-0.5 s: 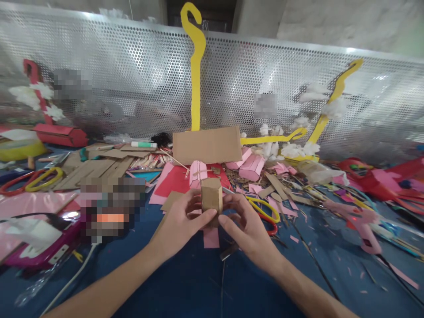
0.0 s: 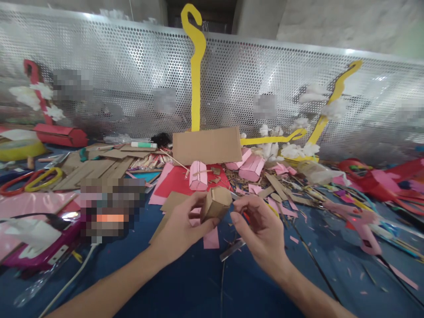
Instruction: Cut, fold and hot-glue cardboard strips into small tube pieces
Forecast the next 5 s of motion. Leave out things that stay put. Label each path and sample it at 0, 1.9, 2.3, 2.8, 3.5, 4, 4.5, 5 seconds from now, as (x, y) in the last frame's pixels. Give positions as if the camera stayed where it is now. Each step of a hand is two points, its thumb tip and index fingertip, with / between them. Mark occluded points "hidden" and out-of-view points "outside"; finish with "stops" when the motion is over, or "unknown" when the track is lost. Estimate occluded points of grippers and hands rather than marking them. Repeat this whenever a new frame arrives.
pink hot glue gun: (359, 221) (351, 207) (339, 206) (350, 206) (330, 199) (321, 181) (262, 183) (265, 193)
left hand: (219, 220)/(217, 200) (215, 204)/(213, 199) (215, 204)/(214, 199) (215, 204)/(215, 201) (214, 204)/(215, 201) (210, 200)/(211, 199) (205, 196)/(209, 198) (212, 201)/(213, 198)
right hand: (234, 214)/(235, 208) (339, 211)/(355, 229) (330, 212)/(350, 229) (341, 214)/(361, 232) (324, 203)/(341, 221) (314, 186)/(313, 209) (257, 194)/(262, 217) (261, 206)/(257, 218)

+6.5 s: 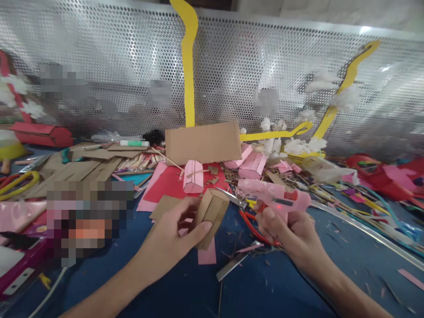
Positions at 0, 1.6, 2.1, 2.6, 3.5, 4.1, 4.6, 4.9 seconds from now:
pink hot glue gun: (276, 198) (266, 199) (268, 213) (261, 220) stops
left hand: (210, 219)/(209, 207) (212, 219)/(211, 209) (204, 210)/(197, 204) (208, 218)/(197, 215) stops
right hand: (265, 207)/(262, 226) (252, 209)/(252, 221) (255, 224)/(259, 237) (249, 231)/(257, 246) (248, 230)/(260, 251) (248, 229)/(258, 249) (250, 228)/(257, 245) (250, 227)/(254, 243)

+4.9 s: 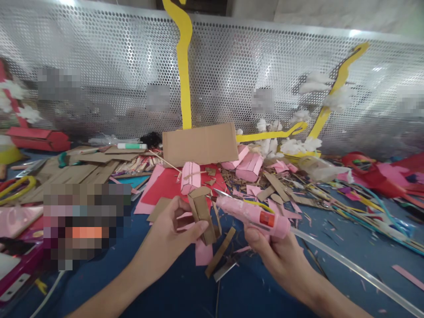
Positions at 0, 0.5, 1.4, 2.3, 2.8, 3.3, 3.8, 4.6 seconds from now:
small brown cardboard tube: (205, 216) (205, 216) (205, 215) (204, 215) (204, 216) (203, 215) (199, 211) (178, 190)
left hand: (206, 219)/(193, 217) (206, 219)/(193, 216) (205, 219)/(193, 216) (206, 218)/(195, 215) (205, 219)/(193, 216) (204, 216)/(192, 216) (201, 210)/(187, 210) (176, 192)/(173, 195)
right hand: (245, 227)/(250, 243) (246, 226)/(255, 245) (246, 226)/(256, 247) (246, 226)/(257, 247) (248, 224)/(255, 243) (248, 224)/(259, 246) (247, 227)/(248, 243) (249, 235)/(251, 247)

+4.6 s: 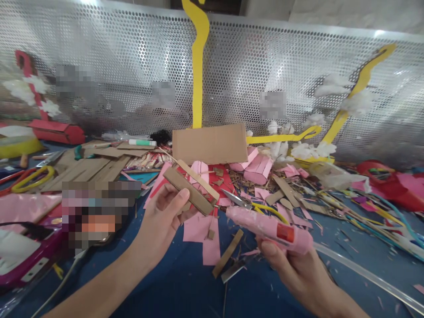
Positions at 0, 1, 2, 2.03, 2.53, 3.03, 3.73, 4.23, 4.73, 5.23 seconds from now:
small brown cardboard tube: (190, 188) (191, 188) (191, 187) (191, 186) (194, 187) (198, 200) (205, 202) stops
pink hot glue gun: (272, 229) (274, 227) (271, 230) (272, 230) (272, 227) (276, 226) (260, 243) (258, 242) stops
left hand: (188, 190)/(185, 193) (188, 191)/(185, 191) (187, 190)/(187, 186) (187, 190)/(187, 185) (192, 193)/(189, 180) (207, 212)/(192, 203) (202, 221)/(191, 213) (203, 220)/(189, 213) stops
right hand: (261, 239)/(262, 251) (262, 236)/(266, 253) (260, 242)/(261, 253) (260, 242)/(260, 253) (260, 240)/(260, 249) (262, 236)/(266, 252) (249, 259)/(254, 270) (248, 255)/(253, 270) (249, 254)/(254, 270) (249, 252)/(257, 270)

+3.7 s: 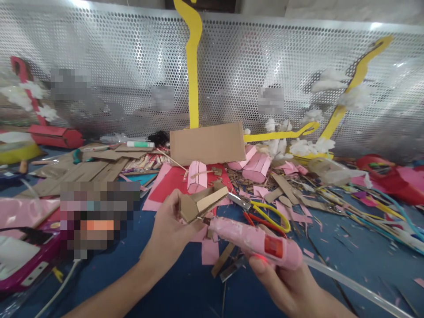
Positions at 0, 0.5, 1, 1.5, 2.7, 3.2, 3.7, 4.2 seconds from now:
pink hot glue gun: (257, 241) (255, 240) (256, 240) (255, 238) (257, 231) (257, 226) (257, 223) (258, 220)
left hand: (200, 221)/(189, 213) (201, 220)/(186, 213) (202, 219)/(187, 213) (201, 218)/(185, 213) (204, 211)/(184, 211) (207, 210)/(193, 201) (206, 210)/(195, 198) (207, 209)/(194, 196)
right hand: (246, 258)/(252, 269) (245, 254)/(250, 268) (246, 253)/(251, 268) (246, 251)/(255, 268) (248, 242)/(248, 259) (247, 239)/(237, 232) (249, 231)/(236, 222) (250, 228)/(238, 219)

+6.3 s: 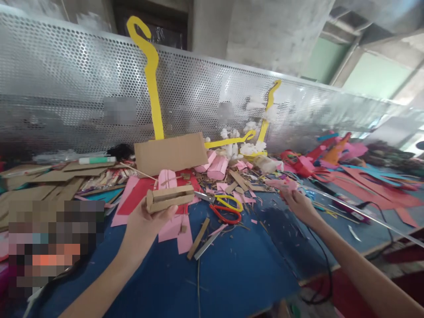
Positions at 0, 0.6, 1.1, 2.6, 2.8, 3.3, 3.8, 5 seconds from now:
small brown cardboard tube: (170, 199) (173, 202) (171, 199) (180, 207) (185, 209) (186, 211) (187, 212) (190, 211)
pink hot glue gun: (283, 186) (289, 192) (287, 195) stops
narrow brown cardboard strip: (198, 238) (198, 238) (198, 238) (193, 216) (196, 210) (195, 213) (196, 213) (196, 217)
left hand: (176, 203)/(168, 199) (180, 206)/(169, 203) (178, 205)/(169, 196) (179, 208)/(180, 198) (182, 212)/(183, 199) (185, 214)/(185, 199) (186, 216)/(186, 200) (186, 222)/(183, 201)
right hand: (280, 185)/(284, 197) (286, 197)/(290, 201) (296, 225)/(296, 221) (191, 208)/(197, 208) (194, 203)/(199, 204) (193, 204)/(198, 206) (194, 205)/(199, 206) (194, 206)/(206, 211)

